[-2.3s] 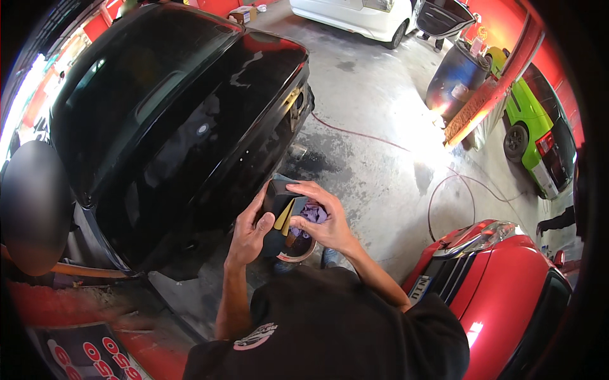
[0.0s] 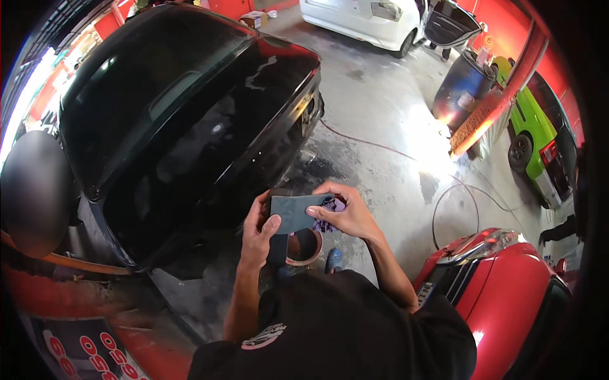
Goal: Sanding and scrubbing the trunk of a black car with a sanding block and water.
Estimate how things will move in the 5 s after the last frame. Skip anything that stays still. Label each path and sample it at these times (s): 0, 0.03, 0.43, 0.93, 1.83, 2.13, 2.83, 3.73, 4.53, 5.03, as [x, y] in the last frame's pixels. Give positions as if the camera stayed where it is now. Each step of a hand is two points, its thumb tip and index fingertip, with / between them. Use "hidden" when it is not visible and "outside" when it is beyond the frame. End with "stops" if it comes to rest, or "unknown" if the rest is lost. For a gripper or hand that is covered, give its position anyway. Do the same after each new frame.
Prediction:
black sanding block: [279, 220] [280, 222] [296, 220] [289, 223] [292, 227] [297, 226] [284, 209] [286, 194] [308, 219] [305, 210]
gray sandpaper sheet: [295, 212] [296, 212] [297, 220] [302, 216] [297, 244] [300, 244] [283, 224] [282, 203] [316, 218] [310, 219]
purple cloth: [329, 213] [330, 214] [333, 217] [337, 217] [335, 213] [339, 209] [313, 222] [316, 220] [336, 234] [337, 226]
left hand: [278, 215]/[275, 194] [279, 216]/[276, 194] [265, 215]/[291, 195] [287, 215]/[280, 193] [284, 247]/[288, 209] [296, 252]/[293, 207] [285, 229]/[267, 188] [275, 205]/[275, 185] [308, 223]/[313, 198] [302, 222]/[311, 203]
right hand: [307, 213]/[315, 202] [308, 213]/[315, 203] [308, 219]/[313, 210] [313, 217]/[320, 212] [311, 223]/[317, 207] [311, 219]/[320, 199] [286, 239]/[293, 196] [296, 212]/[298, 183] [326, 218]/[353, 219] [325, 215]/[347, 213]

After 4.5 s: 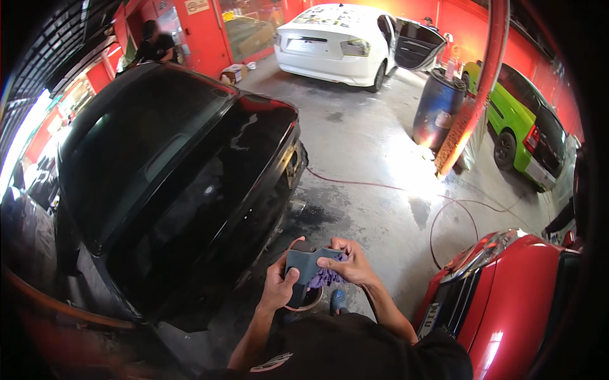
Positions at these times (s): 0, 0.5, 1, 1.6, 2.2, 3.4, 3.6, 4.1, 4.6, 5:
black sanding block: [299, 266] [295, 258] [305, 266] [293, 262] [297, 242] [282, 239] [283, 254] [277, 299] [286, 302] [278, 310]
gray sandpaper sheet: [306, 264] [301, 265] [302, 282] [297, 275] [296, 250] [282, 244] [283, 257] [278, 302] [287, 307] [279, 313]
purple cloth: [326, 275] [326, 268] [331, 258] [329, 263] [317, 263] [332, 255] [328, 255] [320, 274] [300, 298] [304, 282]
left hand: [298, 269]/[301, 246] [293, 270]/[300, 251] [299, 283]/[306, 253] [301, 280]/[279, 240] [298, 267]/[285, 226] [280, 239]/[276, 227] [281, 250]/[278, 239] [280, 290]/[275, 288] [291, 297]/[284, 301] [288, 293]/[283, 293]
right hand: [315, 262]/[341, 260] [314, 260]/[335, 256] [310, 253]/[312, 253] [309, 268]/[308, 247] [296, 266]/[293, 240] [343, 238]/[339, 241] [342, 239]/[335, 243] [317, 259]/[315, 267] [295, 293]/[301, 293] [293, 294]/[294, 296]

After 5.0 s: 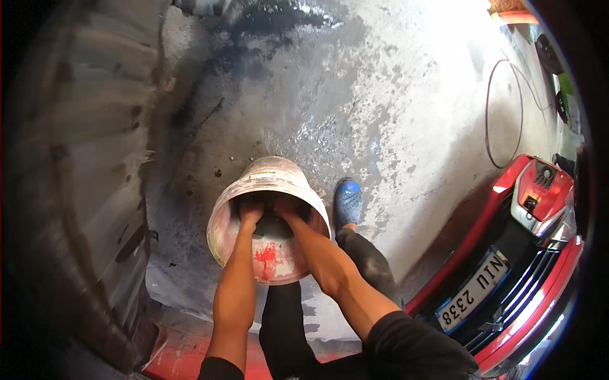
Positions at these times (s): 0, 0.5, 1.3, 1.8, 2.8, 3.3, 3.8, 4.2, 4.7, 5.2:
black sanding block: [259, 259] [246, 308] outside hidden hidden hidden hidden hidden hidden hidden
gray sandpaper sheet: [262, 265] [248, 310] outside hidden hidden hidden hidden hidden hidden hidden
purple cloth: [297, 226] [349, 362] hidden hidden hidden hidden hidden hidden hidden hidden
left hand: [267, 197]/[258, 193] [252, 303]/[241, 294] outside unknown
right hand: [277, 192]/[279, 191] [411, 377]/[292, 271] unknown

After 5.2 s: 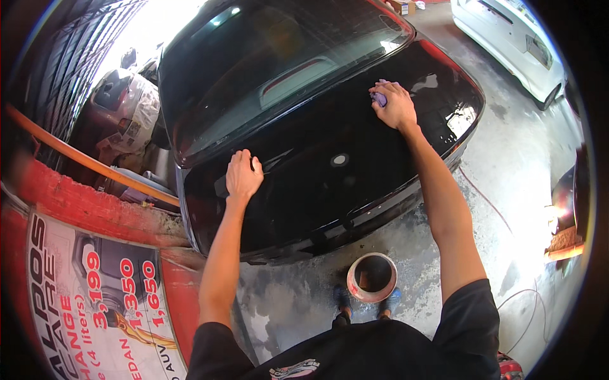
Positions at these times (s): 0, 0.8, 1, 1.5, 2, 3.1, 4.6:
black sanding block: [249, 164] [276, 209] [250, 144] [247, 140] [245, 143] [241, 152] [265, 235]
gray sandpaper sheet: [250, 164] [278, 209] [251, 144] [248, 140] [246, 143] [241, 152] [266, 235]
left hand: [254, 157]/[249, 161] [280, 195]/[272, 196] [257, 143]/[250, 146] [254, 141]/[247, 143] [252, 143]/[246, 146] [245, 151]/[239, 155] [265, 219]/[260, 221]

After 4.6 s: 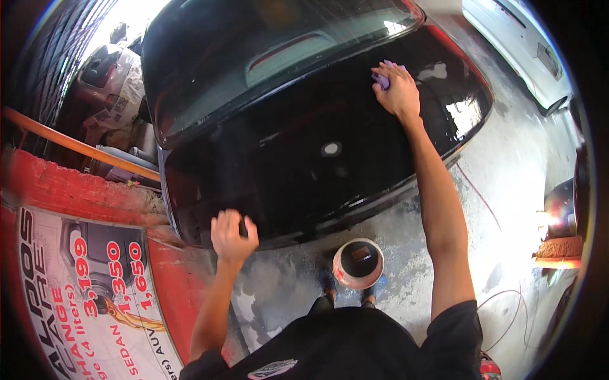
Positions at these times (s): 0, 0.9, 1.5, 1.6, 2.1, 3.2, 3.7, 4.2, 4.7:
black sanding block: [242, 227] [209, 129] [218, 121] [241, 161] [237, 117] [237, 105] [248, 108] [272, 142] [291, 186]
gray sandpaper sheet: [243, 227] [210, 129] [219, 122] [242, 161] [238, 117] [238, 106] [249, 108] [273, 143] [292, 186]
purple cloth: [383, 80] [375, 80] [368, 77] [373, 79] [368, 74] [359, 77] [360, 78] [369, 80] [368, 79]
left hand: [241, 209]/[235, 211] [211, 128]/[205, 129] [221, 118]/[215, 121] [247, 155]/[240, 157] [243, 118]/[235, 118] [241, 105]/[233, 108] [253, 108]/[246, 110] [273, 135]/[265, 136] [293, 168]/[287, 170]
right hand: [375, 84]/[373, 69] [365, 83]/[364, 68] [362, 83]/[361, 68] [371, 85]/[370, 70] [362, 82]/[363, 67] [354, 81]/[356, 67] [354, 84]/[357, 71] [359, 83]/[361, 69] [362, 85]/[363, 69]

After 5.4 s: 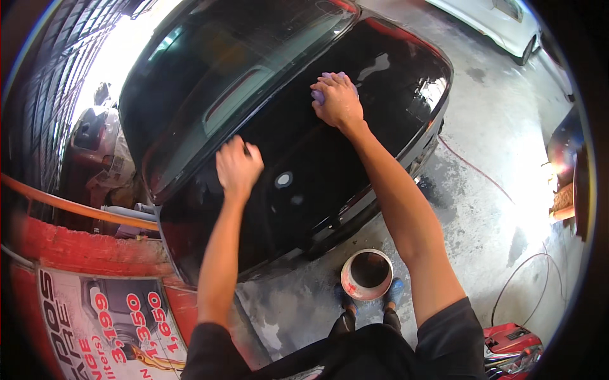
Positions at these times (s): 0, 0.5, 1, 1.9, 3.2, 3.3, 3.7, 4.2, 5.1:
black sanding block: [245, 151] [271, 185] [278, 217] [254, 157] [270, 230] [242, 183] [267, 241] [257, 215] [210, 172]
gray sandpaper sheet: [246, 151] [272, 185] [279, 217] [255, 157] [271, 230] [243, 183] [268, 241] [258, 215] [210, 173]
purple cloth: [320, 95] [327, 95] [325, 96] [323, 94] [329, 94] [326, 92] [329, 92] [332, 91] [320, 90]
left hand: [249, 149]/[242, 152] [271, 178]/[264, 181] [281, 202]/[275, 203] [255, 155]/[249, 158] [269, 214]/[264, 217] [244, 177]/[239, 181] [266, 221]/[260, 224] [257, 207]/[252, 210] [214, 170]/[209, 174]
right hand: [315, 102]/[312, 87] [320, 101]/[317, 87] [324, 104]/[321, 89] [319, 101]/[316, 85] [326, 101]/[322, 86] [322, 101]/[319, 87] [326, 98]/[323, 84] [328, 100]/[324, 84] [317, 96]/[315, 83]

